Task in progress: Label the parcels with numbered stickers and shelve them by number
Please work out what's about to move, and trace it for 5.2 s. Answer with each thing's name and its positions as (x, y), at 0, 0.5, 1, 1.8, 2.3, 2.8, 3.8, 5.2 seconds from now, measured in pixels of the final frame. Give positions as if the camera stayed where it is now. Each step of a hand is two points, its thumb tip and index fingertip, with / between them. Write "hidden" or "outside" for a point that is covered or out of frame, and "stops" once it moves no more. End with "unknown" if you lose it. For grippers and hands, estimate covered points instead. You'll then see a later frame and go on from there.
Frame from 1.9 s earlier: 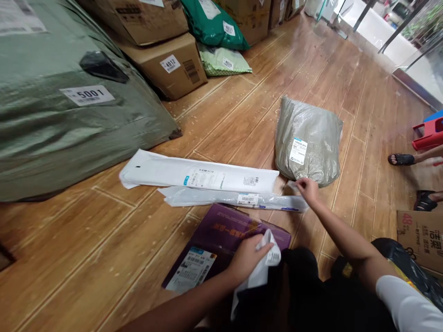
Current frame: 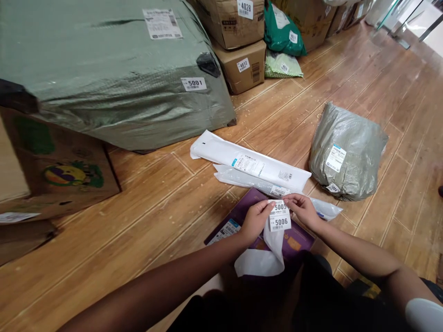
white label backing strip: (269, 257) (270, 257) (266, 259) (261, 257) (267, 244) (264, 247) (259, 262) (235, 268)
number sticker 5005: (278, 207) (279, 208) (280, 216) (277, 210) (280, 203) (281, 217) hidden (261, 237)
number sticker 5006: (280, 222) (281, 224) (282, 231) (279, 224) (282, 218) (280, 217) (277, 216) (201, 141)
left hand: (278, 202)/(280, 206) (282, 210)/(281, 209) (281, 217)/(280, 220) (271, 205)/(262, 205) (266, 210)/(270, 212) (279, 219)/(277, 223) (276, 221)/(271, 223) (251, 239)/(249, 244)
right hand: (284, 200)/(280, 202) (283, 208)/(283, 203) (284, 218)/(286, 214) (285, 217)/(288, 216) (288, 209)/(286, 207) (283, 223)/(282, 217) (279, 211)/(280, 213) (207, 159)/(212, 155)

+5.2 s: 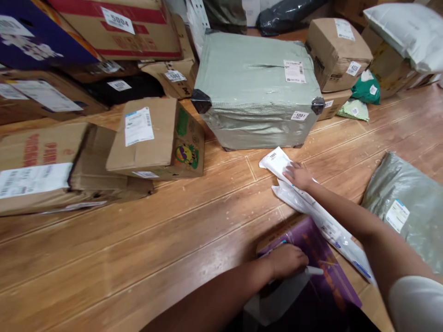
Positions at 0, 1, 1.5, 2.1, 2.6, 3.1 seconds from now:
white label backing strip: (285, 293) (325, 312) (334, 325) (338, 320) (316, 316) (293, 288)
number sticker 5005: (315, 270) (345, 289) (350, 286) (357, 289) (337, 280) (329, 225)
left hand: (303, 267)/(301, 272) (344, 271)/(344, 265) (353, 269)/(341, 281) (359, 278)/(349, 274) (334, 267)/(321, 277) (320, 277)/(308, 282)
right hand: (283, 174)/(284, 170) (350, 280)/(338, 269) (360, 278)/(347, 275) (368, 276)/(356, 282) (340, 278)/(334, 274) (332, 222)/(328, 223)

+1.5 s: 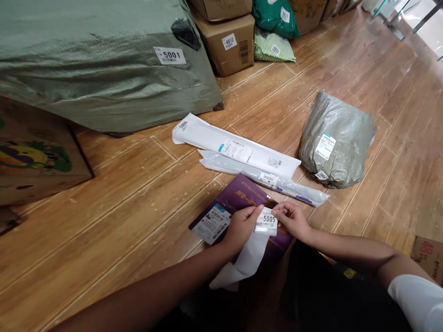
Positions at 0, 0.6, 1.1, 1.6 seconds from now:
white label backing strip: (248, 256) (249, 252) (234, 258) (218, 245)
number sticker 5005: (267, 221) (271, 220) (257, 221) (248, 179)
left hand: (266, 207)/(262, 221) (269, 212)/(270, 212) (253, 212)/(244, 225) (245, 226)/(237, 234)
right hand: (272, 211)/(272, 213) (273, 207)/(276, 215) (254, 219)/(259, 218) (248, 175)/(250, 177)

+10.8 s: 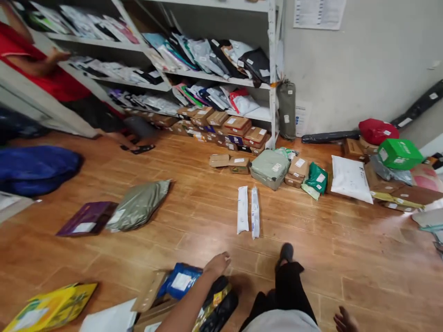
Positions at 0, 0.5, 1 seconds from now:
left hand: (228, 260)/(229, 258) (228, 198)/(229, 198) (238, 196)/(236, 196)

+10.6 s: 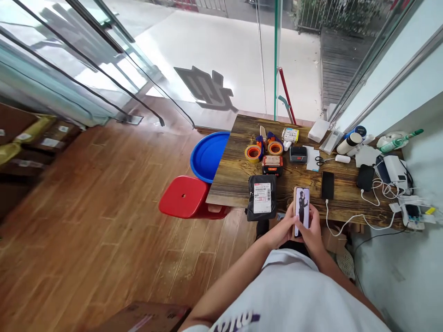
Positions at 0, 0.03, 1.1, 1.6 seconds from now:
smartphone: (302, 211) (301, 212) (288, 220) (287, 219)
left hand: (299, 216)/(300, 200) (297, 216)/(300, 201) (279, 217)/(290, 205) (275, 212)/(290, 203)
right hand: (299, 217)/(307, 204) (299, 217)/(307, 204) (287, 224)/(292, 210) (298, 232)/(303, 205)

